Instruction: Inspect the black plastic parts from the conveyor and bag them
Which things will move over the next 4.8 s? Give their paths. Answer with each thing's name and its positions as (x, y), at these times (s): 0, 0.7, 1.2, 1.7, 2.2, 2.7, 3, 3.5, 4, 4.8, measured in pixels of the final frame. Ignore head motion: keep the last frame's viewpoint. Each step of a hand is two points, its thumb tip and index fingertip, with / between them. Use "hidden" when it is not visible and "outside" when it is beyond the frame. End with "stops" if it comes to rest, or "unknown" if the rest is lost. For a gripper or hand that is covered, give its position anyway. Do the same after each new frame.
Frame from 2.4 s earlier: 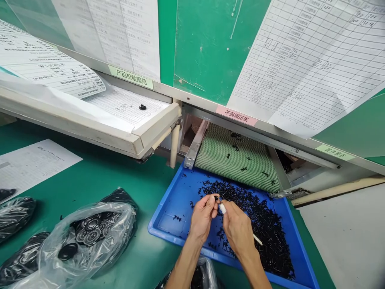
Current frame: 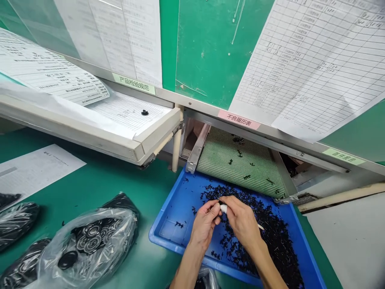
white-handled trimming knife: (257, 224) (254, 238) (248, 242) (236, 203) (269, 171) hidden hidden hidden hidden hidden
small black plastic part: (220, 205) (220, 204) (218, 204) (217, 202) (210, 208) hidden hidden hidden hidden hidden
small black plastic part: hidden hidden hidden hidden hidden (238, 141) (239, 141) (225, 197) (219, 204) (219, 207)
left hand: (220, 204)/(221, 202) (220, 204)/(220, 200) (220, 204)/(220, 203) (219, 201)/(218, 200) (210, 199)/(210, 199) (209, 197)/(209, 201) (211, 197)/(212, 199) (216, 201)/(220, 200) (216, 201)/(218, 201) (221, 204)/(221, 206)
right hand: (227, 205)/(216, 199) (233, 216)/(224, 205) (227, 214)/(220, 211) (241, 209)/(232, 208) (251, 156)/(246, 155) (243, 143)/(242, 141) (240, 141)/(239, 141) (234, 195)/(226, 193) (235, 217)/(227, 202) (228, 209)/(217, 202)

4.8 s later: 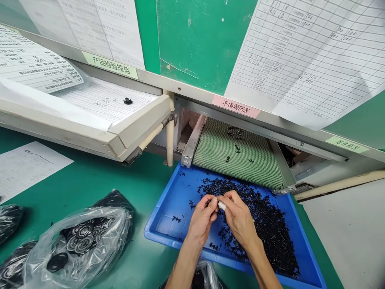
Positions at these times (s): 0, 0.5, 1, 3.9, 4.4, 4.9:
white-handled trimming knife: hidden (233, 217) (244, 235) hidden hidden outside
right hand: (226, 203)/(214, 196) (229, 211)/(220, 201) (224, 208)/(216, 201) unknown

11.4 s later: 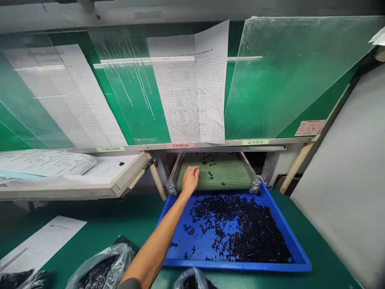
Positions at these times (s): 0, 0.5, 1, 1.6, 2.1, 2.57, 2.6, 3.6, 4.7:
white-handled trimming knife: hidden hidden (242, 248) (222, 225) (223, 229) (215, 197) (214, 193) hidden (220, 219)
small black plastic part: hidden hidden hidden hidden hidden hidden hidden (201, 176) (194, 208)
left hand: (198, 170)/(201, 169) (205, 154)/(203, 153) (200, 210)/(198, 207) (196, 209)/(197, 205) (199, 211)/(198, 208) (196, 212)/(195, 210) (196, 213)/(194, 211) (192, 209)/(192, 206) (192, 209)/(195, 205)

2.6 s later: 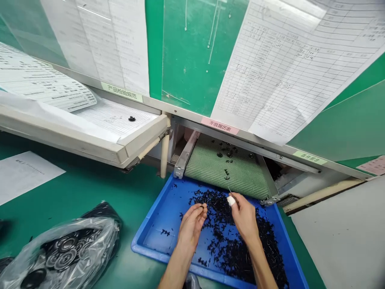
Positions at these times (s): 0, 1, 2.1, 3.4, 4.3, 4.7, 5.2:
white-handled trimming knife: (232, 194) hidden (236, 230) hidden (221, 223) (239, 230) (231, 235)
small black plastic part: hidden (221, 169) (206, 205) hidden hidden hidden hidden
left hand: (203, 209)/(202, 206) (202, 204)/(202, 200) (205, 206)/(207, 201) (199, 207)/(199, 202) (209, 207)/(209, 202) stops
right hand: (235, 198)/(229, 194) (222, 173)/(218, 172) (218, 215)/(211, 206) (233, 149)/(236, 149) (211, 206)/(210, 206) (222, 218)/(213, 209) (218, 219)/(210, 217)

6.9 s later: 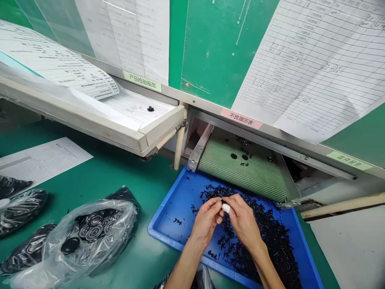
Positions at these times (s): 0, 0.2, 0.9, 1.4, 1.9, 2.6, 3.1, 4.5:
white-handled trimming knife: hidden hidden hidden (233, 214) (252, 236) (262, 216) (268, 203) (236, 210)
right hand: (230, 206)/(219, 197) (235, 210)/(224, 195) (231, 206)/(222, 199) (237, 217)/(227, 205) (233, 217)/(225, 205) (230, 213)/(220, 209) (248, 179)/(242, 173) (239, 214)/(228, 198)

